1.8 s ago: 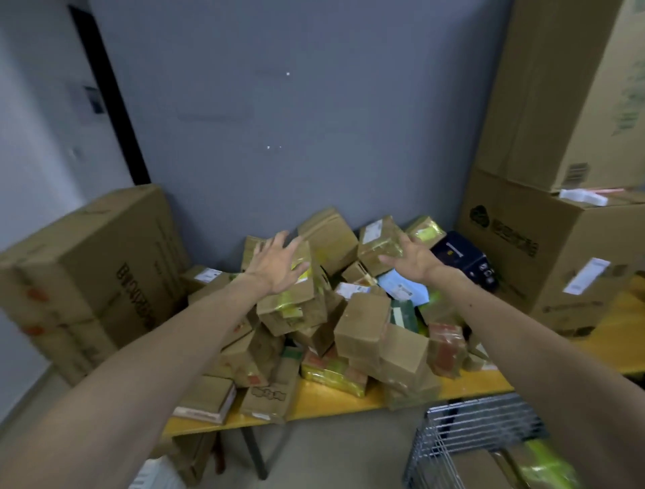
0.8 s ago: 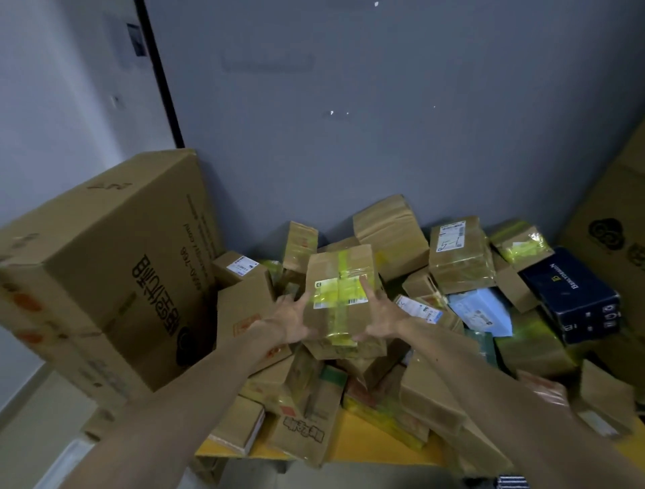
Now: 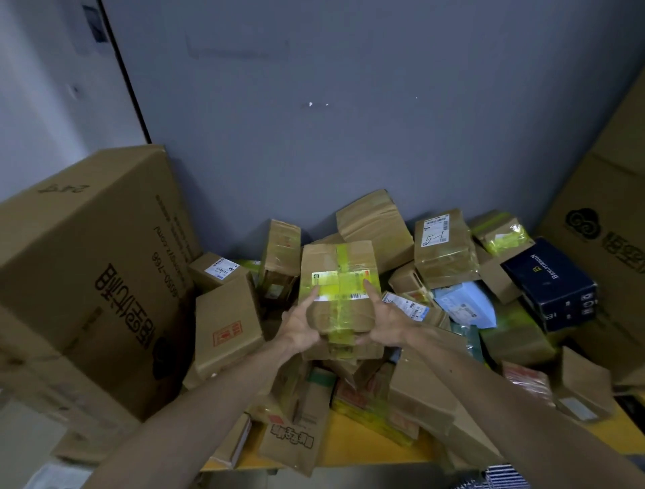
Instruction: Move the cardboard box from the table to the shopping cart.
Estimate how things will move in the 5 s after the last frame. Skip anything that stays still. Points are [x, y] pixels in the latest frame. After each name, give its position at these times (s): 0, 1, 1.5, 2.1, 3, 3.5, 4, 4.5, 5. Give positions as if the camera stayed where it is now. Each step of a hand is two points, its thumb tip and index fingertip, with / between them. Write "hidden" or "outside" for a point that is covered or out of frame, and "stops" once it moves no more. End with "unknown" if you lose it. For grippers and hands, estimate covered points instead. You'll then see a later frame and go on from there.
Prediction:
cardboard box with crossed yellow tape and label: [341, 294] [376, 260] [559, 333] outside outside outside outside outside outside
left hand: [335, 342]/[321, 286] [351, 333]/[343, 247] [465, 390]/[508, 297] outside outside outside outside outside outside
right hand: [352, 343]/[367, 278] [385, 337]/[423, 255] [541, 447]/outside outside outside outside outside outside outside

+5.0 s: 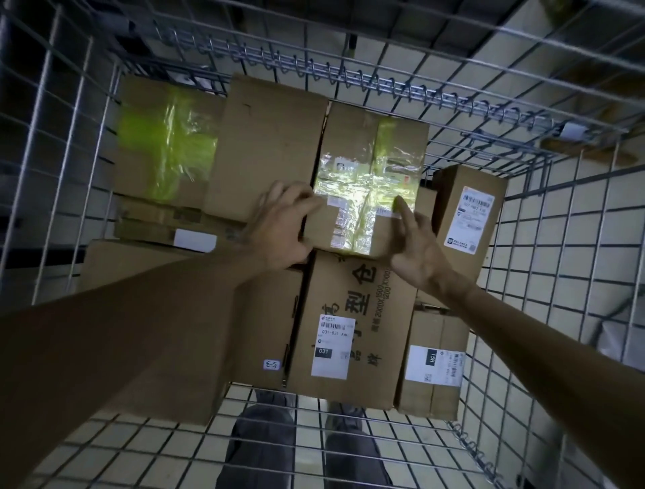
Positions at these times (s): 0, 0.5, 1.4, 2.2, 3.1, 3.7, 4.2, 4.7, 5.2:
cardboard box with crossed yellow tape and label: [368, 184] [379, 182] [381, 182] [369, 185] [369, 185] hidden hidden hidden hidden
left hand: [306, 241]/[319, 199] [264, 183]/[259, 128] [267, 193]/[266, 134] [170, 244]/[152, 169] unknown
right hand: [378, 258]/[398, 195] [300, 175]/[319, 126] [284, 170]/[297, 112] [290, 208]/[300, 135] unknown

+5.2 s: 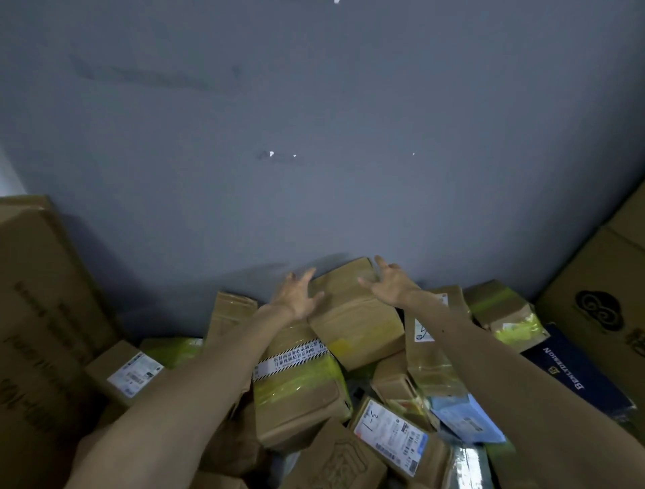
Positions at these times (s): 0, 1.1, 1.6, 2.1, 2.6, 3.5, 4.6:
plain cardboard box with faint yellow tape strip: [355, 313] [362, 298] [355, 280] [308, 332] [307, 338] [323, 330] hidden
left hand: [325, 292]/[312, 266] [356, 296]/[330, 262] [348, 304]/[312, 233] [307, 370]/[285, 306] [310, 395]/[280, 320] [325, 408]/[289, 300] unknown
right hand: [358, 278]/[378, 256] [364, 280]/[388, 242] [364, 292]/[388, 239] [324, 369]/[332, 300] [320, 387]/[336, 312] [336, 399]/[369, 303] unknown

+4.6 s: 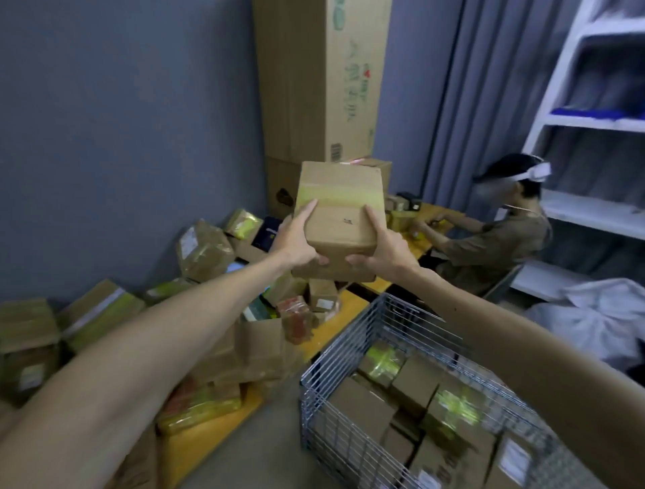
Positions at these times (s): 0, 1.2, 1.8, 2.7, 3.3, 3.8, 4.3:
plain cardboard box with faint yellow tape strip: [339, 219] [454, 354] [419, 424] [417, 435] [412, 436] stops
left hand: [333, 262]/[314, 199] [450, 372]/[440, 335] [416, 441]/[411, 409] [389, 455]/[403, 420] unknown
right hand: [347, 257]/[371, 204] [453, 374]/[479, 349] [419, 443]/[439, 424] [415, 478]/[426, 437] [420, 447]/[430, 435] [431, 387]/[441, 373] [421, 340]/[422, 319]

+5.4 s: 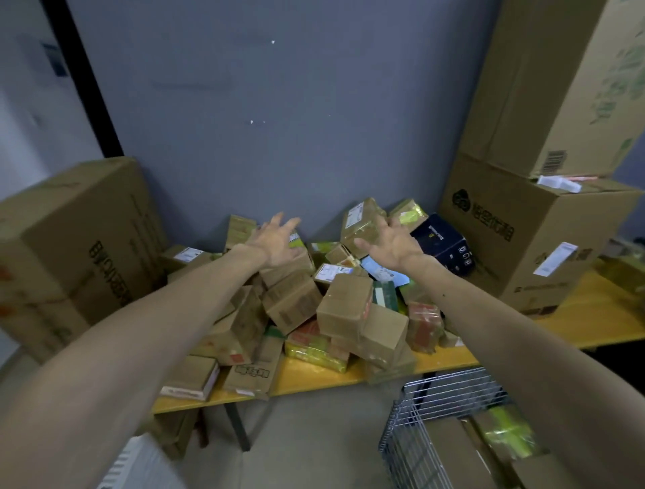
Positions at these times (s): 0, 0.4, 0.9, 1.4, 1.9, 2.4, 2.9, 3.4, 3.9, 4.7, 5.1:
small cardboard box with red mark on its side: [345, 305] [345, 305] [345, 305] [343, 305] [373, 286] [416, 285] [441, 283] [435, 294] [441, 298] [545, 387] [573, 470]
small cardboard box with handwritten 1-9: [381, 336] [381, 336] [381, 336] [381, 336] [381, 336] [381, 336] [369, 330] [364, 330] [363, 334] [401, 357] [431, 422]
left hand: [301, 247]/[297, 217] [277, 256]/[270, 229] [277, 282]/[270, 262] [285, 296]/[281, 279] [310, 298]/[308, 279] [359, 308]/[350, 292] [398, 302]/[368, 304] [399, 303]/[363, 303] [395, 307]/[356, 303] [451, 358]/[410, 328] [491, 429]/[443, 390]
right hand: [356, 239]/[376, 209] [327, 240]/[345, 222] [318, 279]/[342, 264] [319, 294]/[341, 276] [348, 285]/[368, 271] [396, 279]/[408, 259] [423, 283]/[425, 261] [420, 300]/[418, 276] [423, 301]/[425, 278] [519, 389]/[527, 353] [547, 483]/[542, 436]

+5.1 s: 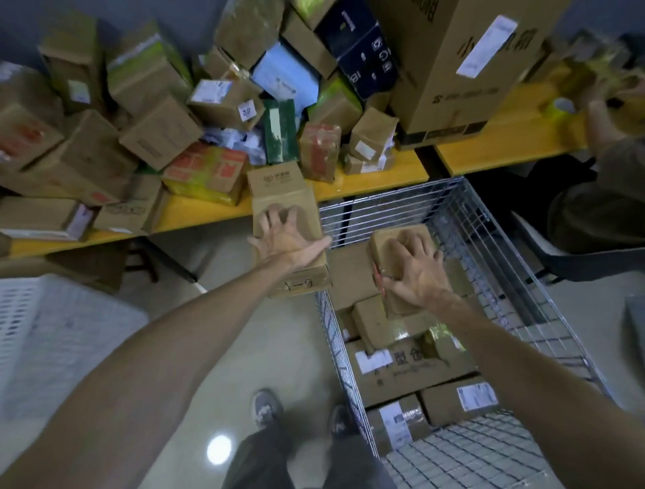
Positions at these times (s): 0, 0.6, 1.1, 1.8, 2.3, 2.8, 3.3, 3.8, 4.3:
small cardboard box with red mark on its side: [405, 266] [374, 327] [358, 335] [358, 337] [351, 326] [353, 331] [347, 331] [358, 339] [358, 339]
small cardboard box with handwritten 1-9: [290, 240] [363, 245] [358, 263] [350, 270] [348, 269] [348, 271] [349, 273] [369, 284] [407, 317]
left hand: [331, 238]/[297, 207] [389, 244]/[365, 213] [381, 262]/[361, 238] [370, 271]/[352, 249] [368, 271]/[352, 249] [368, 272]/[352, 251] [369, 274]/[353, 252] [389, 289]/[370, 261] [422, 331]/[409, 290]
right hand: [381, 278]/[393, 242] [358, 339]/[366, 312] [346, 353]/[351, 329] [347, 356]/[354, 325] [339, 337]/[345, 317] [339, 346]/[344, 325] [341, 338]/[341, 321] [388, 318]/[389, 315] [417, 336]/[415, 332]

